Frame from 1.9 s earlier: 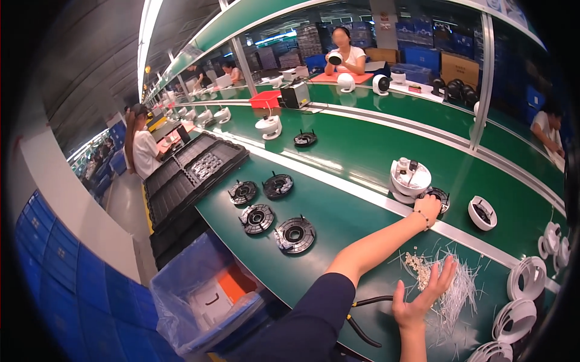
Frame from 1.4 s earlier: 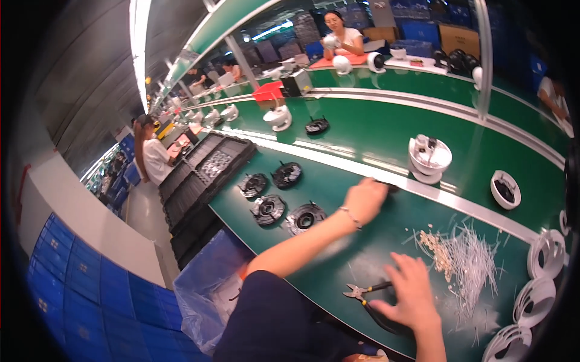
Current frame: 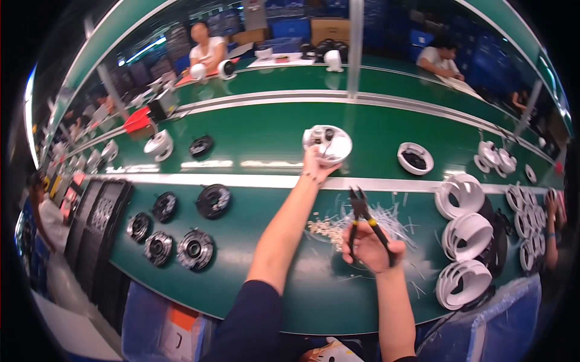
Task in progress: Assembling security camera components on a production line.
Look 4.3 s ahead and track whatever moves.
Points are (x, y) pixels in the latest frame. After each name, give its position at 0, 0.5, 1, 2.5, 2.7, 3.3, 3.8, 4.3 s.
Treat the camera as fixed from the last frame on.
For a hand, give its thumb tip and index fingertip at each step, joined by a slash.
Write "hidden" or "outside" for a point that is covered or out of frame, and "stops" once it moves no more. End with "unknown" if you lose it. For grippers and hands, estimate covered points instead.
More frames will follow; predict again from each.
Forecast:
black and yellow cutting pliers: (364, 220) (340, 219) (333, 216) (338, 224) (348, 233) (360, 225) (355, 223) (292, 303)
white camera base with wires: (328, 146) (342, 150) (318, 150) (355, 162) (325, 168) (331, 158) (404, 154) (404, 154)
black disc with circuit board: (201, 146) (201, 146) (201, 146) (201, 146) (201, 146) (201, 146) (201, 146) (287, 140)
left hand: (320, 146)/(329, 142) (312, 164)/(312, 144) (328, 175)/(321, 149) (337, 190)/(331, 162) (355, 193)/(341, 157) (331, 140)/(345, 143) (350, 129)/(340, 144) (267, 144)/(256, 137)
right hand: (397, 244)/(354, 223) (359, 229)/(334, 220) (361, 226)/(335, 221) (336, 230)/(332, 234) (352, 227)/(347, 237) (363, 232)/(352, 218) (348, 241)/(341, 224) (301, 313)/(293, 298)

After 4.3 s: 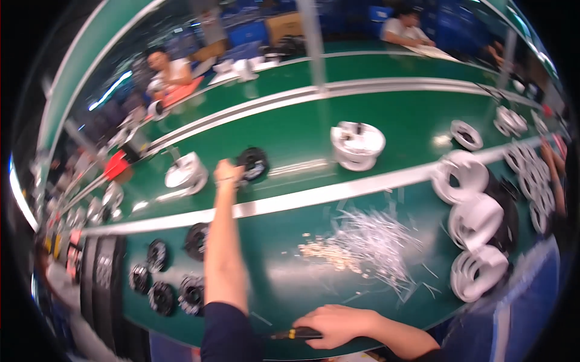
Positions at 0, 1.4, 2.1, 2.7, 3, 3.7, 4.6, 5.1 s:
black and yellow cutting pliers: (299, 333) (287, 317) stops
black disc with circuit board: (252, 165) (258, 237) (240, 240) (291, 263) (276, 280) (275, 283) (249, 215) (301, 176)
white plastic ring shell: (481, 273) (404, 306) (297, 303) (318, 252) (292, 271) (282, 282) (252, 213) (301, 176)
left hand: (239, 167)/(227, 162) (262, 243)/(251, 233) (264, 239)/(251, 227) (305, 286)/(295, 238) (267, 246)/(304, 244) (252, 246)/(304, 248) (228, 204)/(245, 196) (221, 162)/(208, 161)
right hand: (310, 341)/(299, 327) (435, 297)/(435, 294) (308, 334)/(292, 280) (306, 281)/(347, 224) (291, 300)/(324, 236) (291, 308)/(308, 247) (299, 335)/(284, 294) (313, 327)/(296, 305)

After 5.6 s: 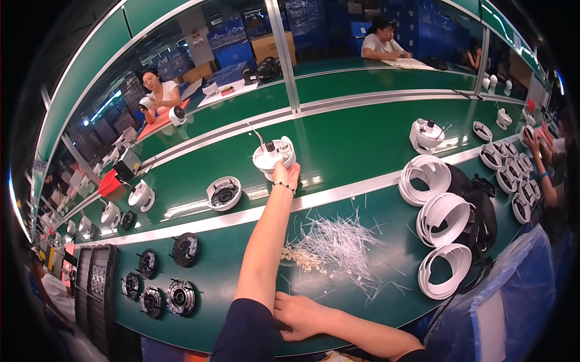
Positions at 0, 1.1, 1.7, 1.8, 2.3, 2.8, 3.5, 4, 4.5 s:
black and yellow cutting pliers: hidden (318, 234) (320, 234) (320, 234) (288, 330) (271, 326) (267, 315) stops
black disc with circuit board: (186, 249) (186, 249) (186, 249) (186, 249) (186, 249) (186, 249) (223, 228) (256, 247) (244, 249)
white camera base with wires: (275, 157) (288, 213) (291, 216) (280, 207) (220, 182) (236, 170) stops
white plastic ring shell: (448, 271) (448, 271) (448, 271) (448, 271) (448, 271) (448, 271) (448, 271) (434, 285) (283, 311)
left hand: (281, 158)/(284, 160) (274, 237)/(277, 204) (272, 234)/(276, 207) (266, 228)/(264, 203) (222, 182)/(222, 176) (190, 225)/(180, 210) (209, 223)/(204, 211) (246, 242)/(244, 228) (239, 244)/(239, 233)
right hand: (285, 328)/(271, 313) (343, 237)/(317, 231) (335, 243)/(319, 241) (334, 246)/(316, 239) (314, 335)/(286, 321) (295, 336)/(271, 317) (409, 283)/(415, 279) (411, 301)/(414, 306) (261, 332)/(267, 311)

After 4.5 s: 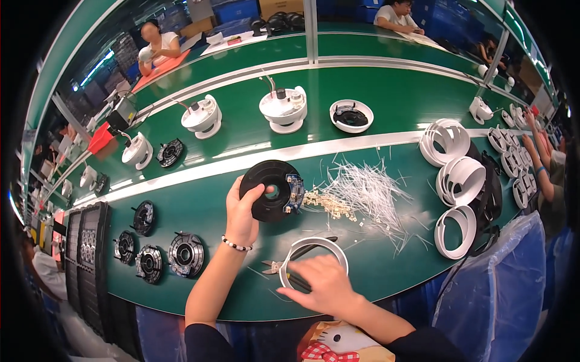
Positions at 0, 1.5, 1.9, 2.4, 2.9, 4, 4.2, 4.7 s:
black disc with circuit board: (271, 190) (303, 210) (302, 211) (303, 216) (300, 213) (358, 105) (356, 102) (422, 98)
white plastic ring shell: (314, 265) (311, 213) (311, 211) (305, 216) (301, 211) (357, 107) (356, 104) (422, 100)
white camera base with wires: (201, 118) (201, 118) (201, 118) (201, 118) (201, 118) (201, 118) (201, 118) (306, 83)
left hand: (263, 185)/(262, 174) (268, 189)/(304, 189) (269, 193)/(303, 189) (258, 194)/(308, 190) (273, 204)/(304, 189) (309, 106)/(319, 111) (313, 99)/(318, 106) (295, 97)/(295, 96)
right hand: (286, 293)/(295, 266) (298, 257)/(327, 181) (297, 254)/(334, 178) (296, 257)/(326, 185) (288, 253)/(319, 182) (300, 304)/(277, 264) (314, 299)/(295, 252) (315, 277)/(298, 248)

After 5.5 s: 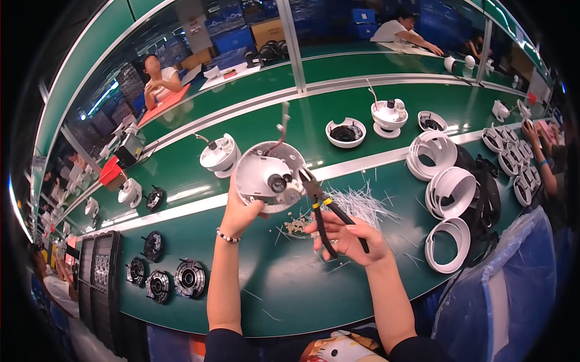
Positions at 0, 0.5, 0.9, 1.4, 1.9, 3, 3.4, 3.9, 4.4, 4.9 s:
black and yellow cutting pliers: (324, 207) (319, 208) (322, 209) (329, 198) (313, 209) (364, 195) (362, 188) (341, 196) (343, 198) (336, 201)
white camera base with wires: (269, 176) (288, 188) (290, 192) (213, 163) (200, 166) (169, 176) stops
black disc with circuit board: (258, 156) (258, 156) (258, 156) (258, 156) (258, 156) (224, 212) (205, 238) stops
white camera base with wires: (220, 156) (220, 156) (220, 156) (220, 156) (220, 156) (220, 156) (289, 136) (341, 137) (339, 153) (319, 159)
left hand: (260, 203)/(251, 165) (264, 212)/(266, 166) (266, 214)/(274, 169) (216, 185)/(192, 163) (197, 165)/(202, 168) (242, 230)/(231, 219) (310, 132)/(316, 144) (319, 168)/(317, 149) (296, 199)/(295, 158) (280, 198)/(285, 158)
right hand: (351, 226)/(316, 214) (343, 224)/(314, 214) (340, 228)/(317, 218) (342, 217)/(321, 208) (324, 229)/(309, 226) (381, 219)/(346, 201) (377, 209)/(350, 194) (368, 211)/(328, 206) (370, 206)/(328, 210) (362, 210)/(323, 214)

